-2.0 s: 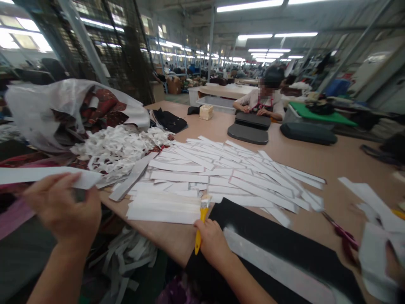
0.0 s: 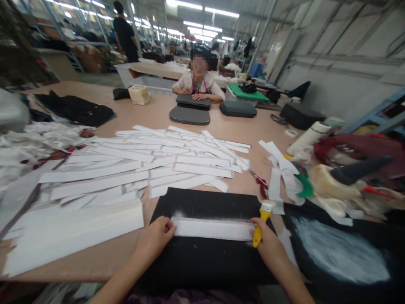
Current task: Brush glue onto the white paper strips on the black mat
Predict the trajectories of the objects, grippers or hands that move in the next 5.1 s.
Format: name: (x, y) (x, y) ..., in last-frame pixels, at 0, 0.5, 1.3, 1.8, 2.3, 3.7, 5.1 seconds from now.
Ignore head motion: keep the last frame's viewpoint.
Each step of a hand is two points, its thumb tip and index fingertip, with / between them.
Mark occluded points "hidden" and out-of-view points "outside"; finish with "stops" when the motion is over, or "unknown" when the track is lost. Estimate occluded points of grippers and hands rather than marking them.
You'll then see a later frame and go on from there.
yellow-handled glue brush: (261, 223) (259, 222) (233, 223) (307, 240) (356, 258) (231, 218) (295, 236)
left hand: (172, 226)/(170, 231) (173, 225)/(169, 231) (184, 246)/(195, 236) unknown
right hand: (255, 231)/(250, 222) (260, 235)/(249, 221) (238, 217)/(234, 219) (304, 233)/(296, 231) (369, 255)/(369, 271) (231, 219)/(229, 216) (295, 232)/(288, 229)

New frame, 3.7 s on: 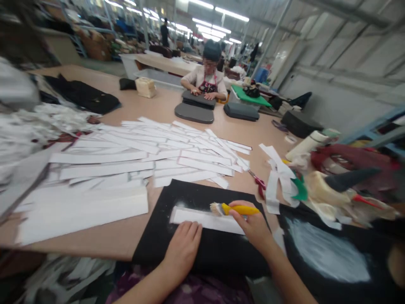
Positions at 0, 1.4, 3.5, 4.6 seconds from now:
yellow-handled glue brush: (233, 209) (289, 230) outside (266, 232)
left hand: (193, 237)/(200, 226) (236, 229)/(234, 233) (258, 234)/(256, 240) (248, 222)/(247, 224)
right hand: (234, 210)/(231, 208) (290, 226)/(283, 224) outside (264, 235)/(255, 230)

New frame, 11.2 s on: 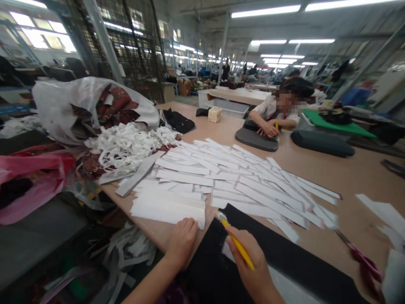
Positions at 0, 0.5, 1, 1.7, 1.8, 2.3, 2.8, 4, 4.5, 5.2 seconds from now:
yellow-handled glue brush: (234, 238) (205, 225) (204, 226) (203, 223) (203, 223) (296, 249) outside outside outside outside
white paper strip: (166, 215) (166, 215) (169, 216) (34, 179) (32, 172) (267, 235) (305, 280) (277, 286) (273, 283) (264, 279)
left hand: (194, 229)/(196, 229) (191, 224)/(194, 228) (145, 197)/(145, 190) outside outside (269, 240)/(274, 234) (245, 244)/(238, 245) (234, 248)/(228, 249) (230, 245)/(227, 249) (230, 244)/(224, 248)
right hand: (232, 242)/(227, 230) (205, 233)/(197, 228) (207, 234)/(198, 227) (206, 235)/(196, 230) (205, 235)/(195, 231) (271, 259)/(277, 240) outside outside outside outside

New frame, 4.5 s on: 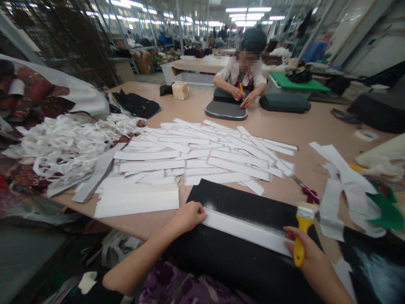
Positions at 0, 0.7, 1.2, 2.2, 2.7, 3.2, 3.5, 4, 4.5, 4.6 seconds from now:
yellow-handled glue brush: (302, 233) (306, 237) (283, 237) outside outside (251, 214) (274, 227) (324, 237) (207, 195) (205, 209)
left hand: (205, 214)/(203, 218) (206, 213)/(201, 218) (214, 225)/(221, 222) unknown
right hand: (288, 242)/(286, 232) (300, 249)/(291, 230) (282, 242)/(269, 225) outside outside (250, 211)/(246, 210) (275, 222)/(272, 224) (310, 233)/(307, 232) (204, 199)/(203, 202) (203, 201)/(204, 203)

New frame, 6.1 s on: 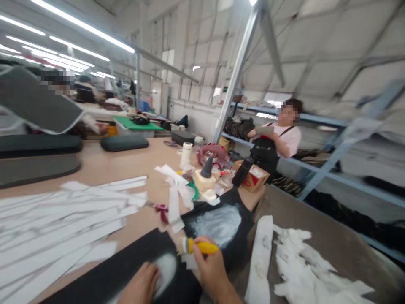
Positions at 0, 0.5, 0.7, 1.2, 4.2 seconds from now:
yellow-handled glue brush: (199, 247) (189, 252) (186, 255) (167, 265) (150, 286)
left hand: (159, 270)/(160, 272) (154, 279)/(157, 283) (153, 278)/(155, 284) (146, 283)/(149, 285) unknown
right hand: (197, 247)/(194, 245) (188, 251)/(186, 250) (185, 255)/(182, 249) (161, 274)/(158, 263) (149, 297)/(137, 302)

